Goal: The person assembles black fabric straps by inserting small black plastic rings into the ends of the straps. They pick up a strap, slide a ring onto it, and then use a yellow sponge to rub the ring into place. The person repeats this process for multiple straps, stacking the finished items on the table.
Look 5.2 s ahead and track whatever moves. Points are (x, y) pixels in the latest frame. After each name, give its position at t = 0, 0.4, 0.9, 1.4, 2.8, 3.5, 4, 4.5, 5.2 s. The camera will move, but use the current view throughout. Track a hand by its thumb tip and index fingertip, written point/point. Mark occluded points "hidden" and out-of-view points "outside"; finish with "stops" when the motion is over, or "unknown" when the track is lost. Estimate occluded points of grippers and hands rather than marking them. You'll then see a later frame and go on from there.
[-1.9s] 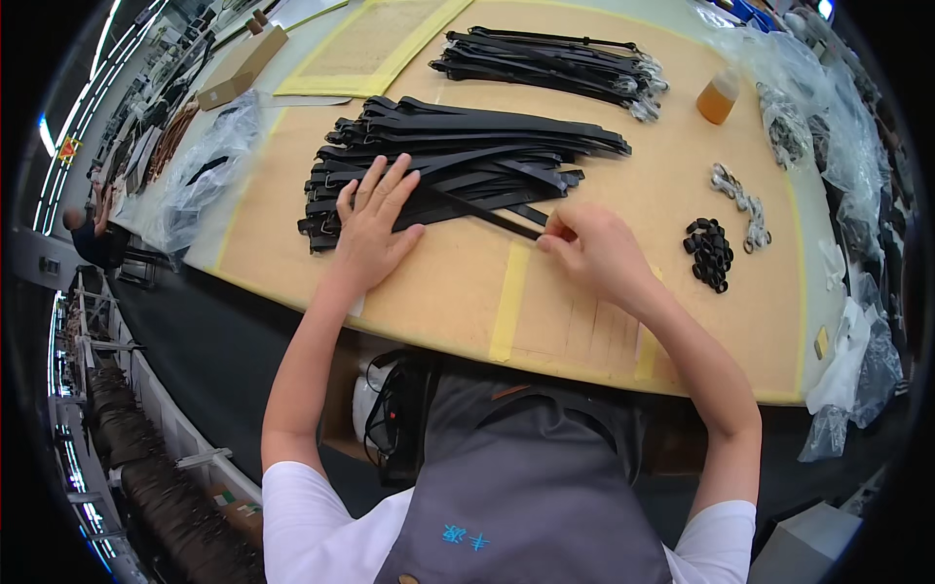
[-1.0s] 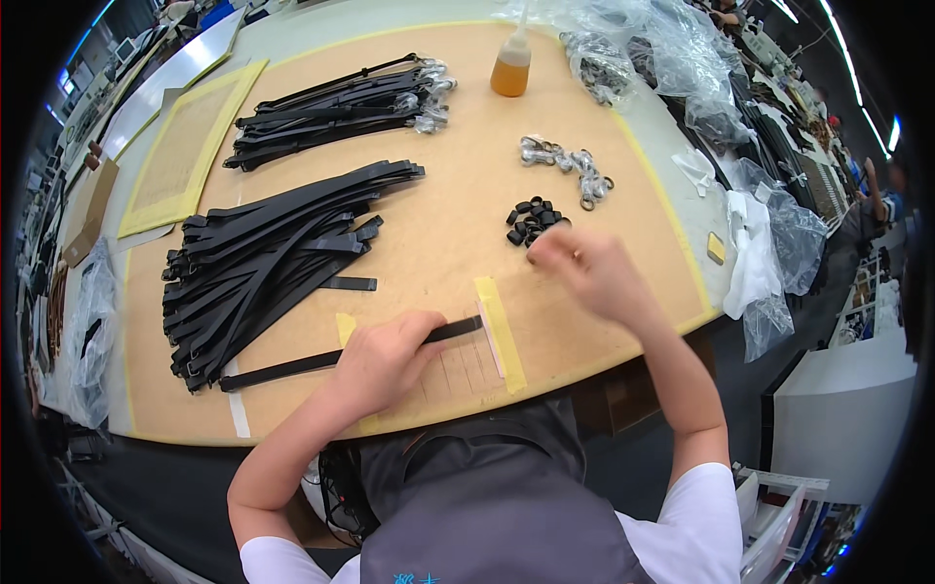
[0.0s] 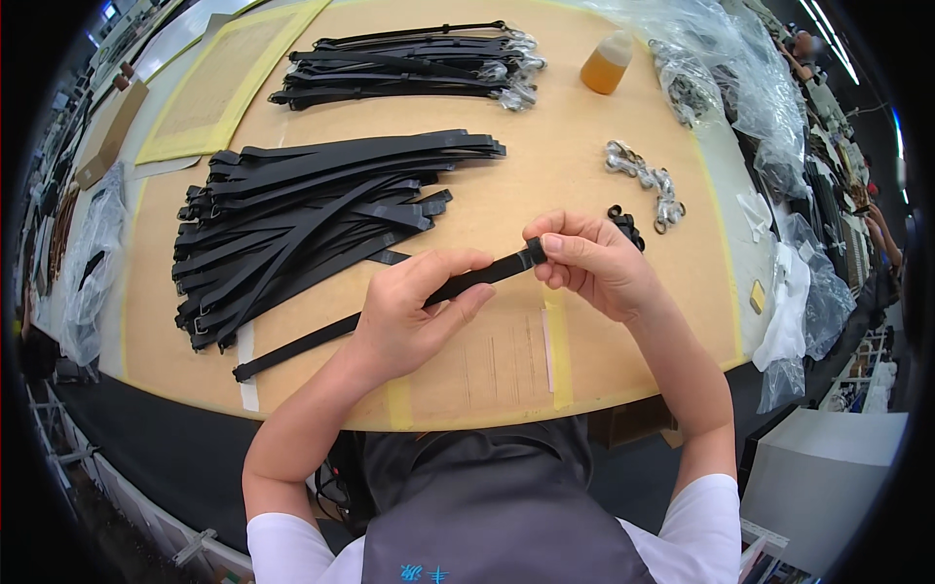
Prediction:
black strap with buckle: (373, 317) (369, 309) (387, 311) (363, 321) (364, 315) (364, 324) (363, 329) stops
small black ring: (536, 250) (525, 260) (495, 289) (459, 288) (431, 298) hidden hidden hidden hidden
plastic-wrapped metal clasp: hidden hidden hidden (606, 167) (497, 301) (517, 313) (531, 321) (536, 329) (526, 314)
left hand: (483, 296)/(481, 262) (475, 294)/(477, 264) (497, 311)/(500, 267) (473, 297)/(477, 271) (468, 308)/(462, 283) (479, 323)/(475, 300) (474, 326)/(472, 303) (476, 325)/(475, 304) (487, 341)/(490, 314)
right hand: (553, 238)/(528, 235) (540, 247)/(517, 244) (503, 290)/(488, 269) (609, 171)/(606, 160) (522, 288)/(496, 262) (488, 310)/(487, 315) (494, 314)/(504, 319) (494, 316)/(500, 320) (496, 323)/(502, 330)

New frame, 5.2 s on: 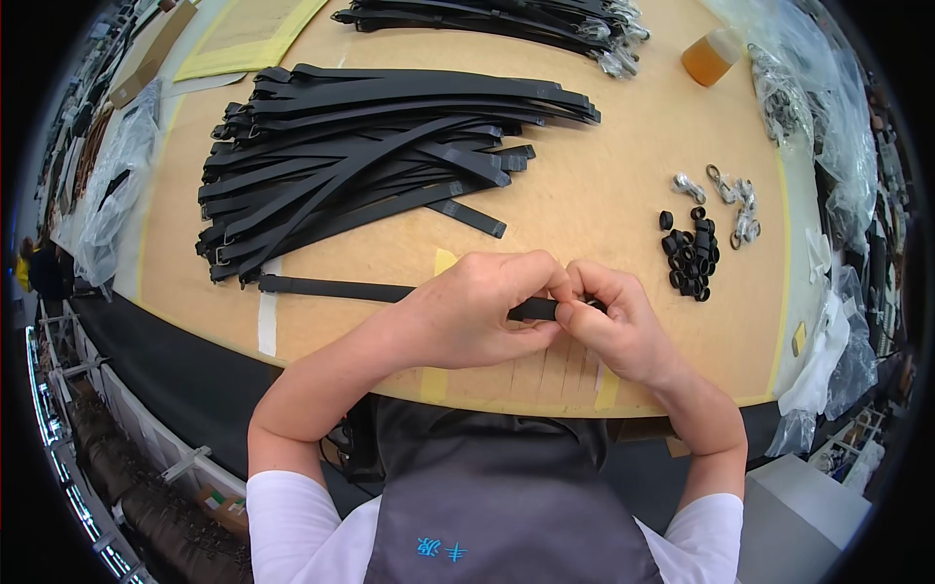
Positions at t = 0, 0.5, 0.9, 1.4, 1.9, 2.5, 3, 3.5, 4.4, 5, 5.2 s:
black strap with buckle: (412, 295) (417, 285) (418, 292) (445, 307) (448, 64) hidden hidden hidden hidden hidden hidden
black strap with buckle: hidden hidden hidden hidden hidden hidden (361, 150) (382, 278) (412, 279) (419, 266) (423, 260)
small black ring: hidden hidden (509, 308) (490, 195) (464, 66) hidden hidden hidden hidden hidden hidden
plastic-wrapped metal clasp: (596, 307) (605, 332) (614, 332) (626, 333) hidden hidden hidden hidden hidden hidden hidden
left hand: (549, 327)/(560, 299) (552, 313)/(556, 290) (532, 322)/(553, 286) (553, 356)/(565, 296) (337, 70)/(325, 32) (433, 137)/(425, 123) (388, 164)/(402, 134) (425, 257)/(447, 226) (567, 268)/(568, 232) (566, 262)/(569, 227) (569, 266)/(572, 234)
right hand: (562, 309)/(565, 317) (579, 296)/(570, 309) (560, 309)/(575, 329) (586, 332)/(611, 349) (655, 113)/(661, 146) (544, 130)/(544, 102) (540, 112)/(542, 101) (540, 250)/(527, 209) (661, 212)/(667, 201) (637, 225)/(614, 213) (624, 233)/(602, 223)

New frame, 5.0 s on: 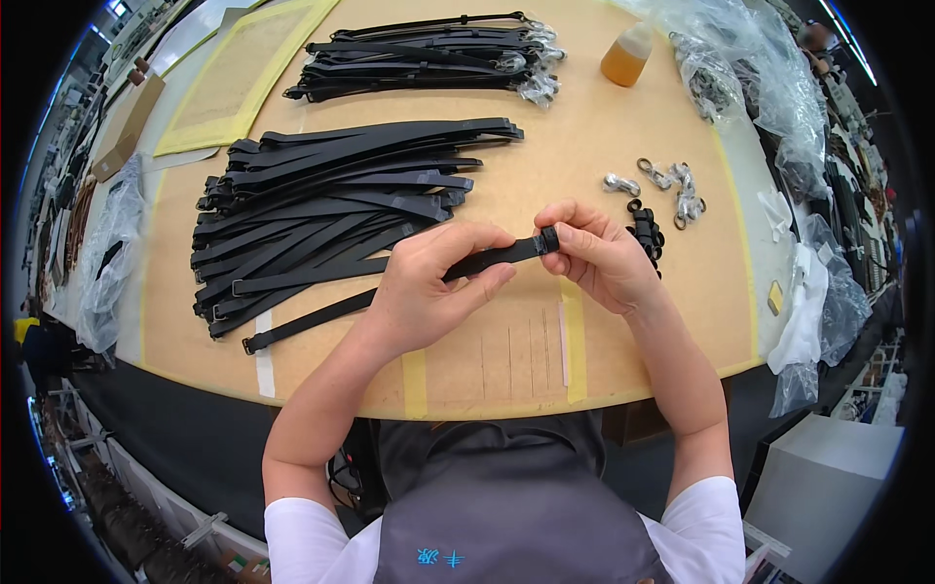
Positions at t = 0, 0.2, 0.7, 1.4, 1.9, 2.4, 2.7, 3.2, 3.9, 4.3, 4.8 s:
black strap with buckle: (383, 295) (385, 291) (387, 300) (372, 297) (376, 304) (382, 303) (383, 297) (385, 304) (383, 315) (383, 314) (390, 314)
small black ring: (549, 238) (543, 250) hidden hidden (458, 278) hidden hidden hidden hidden hidden hidden
plastic-wrapped metal clasp: (621, 184) (621, 184) (621, 184) (554, 225) (508, 267) (511, 275) (515, 287) (525, 301) (539, 290) (540, 291) (543, 298)
left hand: (505, 272)/(501, 242) (508, 275)/(505, 247) (513, 290)/(508, 266) (489, 267)/(483, 241) (490, 286)/(483, 263) (494, 292)/(488, 265) (494, 302)/(495, 276) (500, 314)/(507, 295) (497, 319)/(497, 292) (496, 320)/(496, 294) (497, 320)/(508, 290)
right hand: (563, 228)/(542, 222) (553, 237)/(534, 233) (609, 187)/(613, 155) (572, 220)/(566, 196) (538, 261)/(536, 247) (530, 271)/(519, 254) (545, 282)/(521, 268) (520, 305)/(509, 308) (514, 305)/(519, 312) (513, 308)/(518, 313) (513, 313)/(520, 315)

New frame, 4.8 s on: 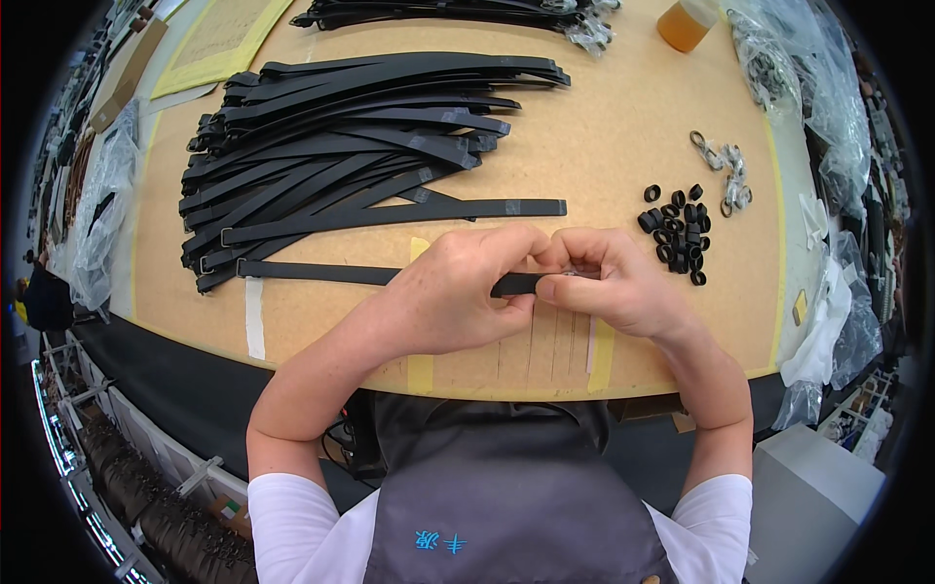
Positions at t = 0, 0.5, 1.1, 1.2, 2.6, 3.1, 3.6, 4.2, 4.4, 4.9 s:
black strap with buckle: (397, 276) (395, 278) (425, 279) (425, 266) (437, 45) stops
black strap with buckle: (392, 213) (392, 213) (392, 213) (392, 213) (383, 255) (397, 235) (404, 238) (388, 243) stops
small black ring: hidden (497, 294) (511, 278) (510, 264) (475, 44) stops
small black ring: hidden hidden hidden hidden (651, 196) (590, 193) (557, 219) (499, 208) (488, 210) (485, 235)
plastic-wrapped metal clasp: (577, 273) hidden hidden hidden (597, 66) stops
plastic-wrapped metal clasp: (704, 149) (704, 149) (704, 149) (704, 149) (704, 149) (704, 149) (704, 149) (603, 174) (600, 190) (551, 246)
left hand: (524, 294)/(542, 262) (514, 305)/(555, 260) (479, 302)/(498, 232) (458, 295)/(470, 222) (535, 265)/(530, 241) (547, 234)/(544, 202) (555, 244)/(561, 188) (521, 223)/(520, 192) (517, 223)/(516, 191) (535, 247)/(529, 217)
right hand: (543, 289)/(550, 291) (537, 299)/(558, 316) (593, 273)/(615, 311) (609, 259)/(626, 301) (655, 181)/(673, 188) (607, 174)/(585, 172) (596, 191)/(607, 170) (606, 192)/(612, 162) (596, 212)/(612, 167) (569, 241)/(560, 212)

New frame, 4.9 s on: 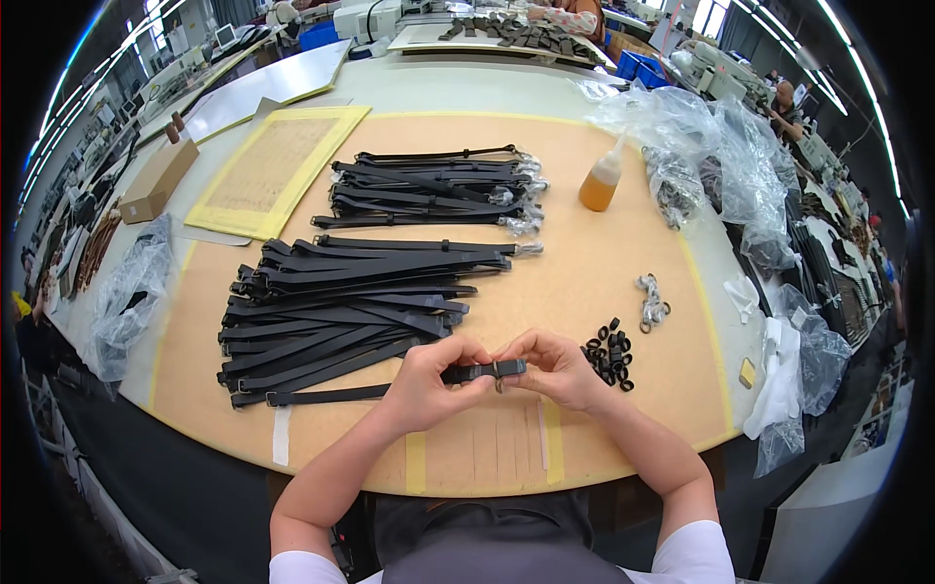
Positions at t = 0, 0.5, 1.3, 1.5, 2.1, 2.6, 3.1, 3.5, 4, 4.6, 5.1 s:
plastic-wrapped metal clasp: (500, 380) (506, 392) (525, 384) hidden hidden hidden (529, 380) (533, 381) hidden hidden hidden
left hand: (487, 380)/(482, 362) (490, 402)/(488, 389) (497, 398)/(494, 378) (496, 399)/(495, 380) (492, 402)/(492, 383) (492, 404)/(492, 384) (496, 401)/(497, 384) (503, 404)/(498, 386) (493, 409)/(495, 393) (492, 419)/(502, 405) (498, 414)/(497, 392)
right hand: (511, 375)/(503, 357) (515, 386)/(503, 379) (503, 391)/(501, 391) (513, 385)/(509, 389) (506, 390)/(510, 397) (504, 392)/(512, 399) (502, 395)/(510, 400) (504, 394)/(516, 396) (503, 398)/(507, 404) (500, 412)/(496, 425) (503, 405)/(519, 420)

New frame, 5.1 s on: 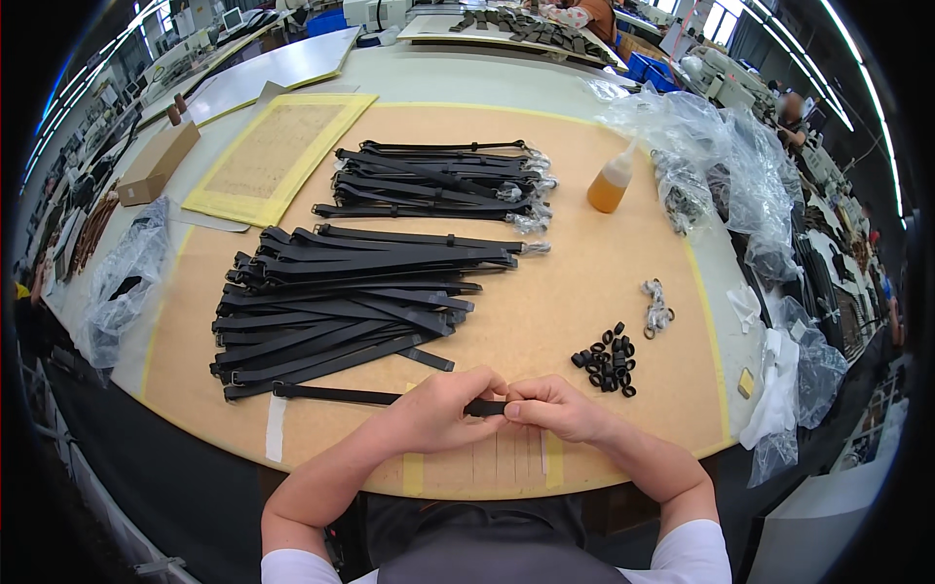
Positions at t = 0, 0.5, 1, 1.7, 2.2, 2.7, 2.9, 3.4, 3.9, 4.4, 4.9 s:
black strap with buckle: (399, 400) (397, 408) (397, 408) (398, 405) (402, 405) (429, 409) (468, 431) (538, 438) (541, 437) (527, 446) (529, 446)
yellow sponge: (747, 384) (747, 384) (747, 384) (747, 384) (747, 384) (747, 384) (747, 384) (747, 375) (697, 384) (633, 415) (642, 426)
left hand: (501, 418)/(501, 395) (499, 434)/(498, 417) (503, 429)/(494, 424) (497, 426)/(488, 418) (487, 434)/(483, 418) (482, 426)/(474, 420) (504, 444)/(513, 422) (572, 446)/(606, 420) (569, 446)/(611, 419) (578, 449)/(612, 420) (584, 448)/(615, 419)
right hand: (507, 409)/(521, 424) (505, 420)/(525, 432) (515, 425)/(513, 432) (513, 406)/(514, 424) (517, 400)/(517, 427) (502, 423)/(501, 428) (530, 436)/(550, 446) (740, 376)/(751, 384) (696, 397)/(700, 395) (627, 422)/(638, 414) (638, 426)/(647, 416)

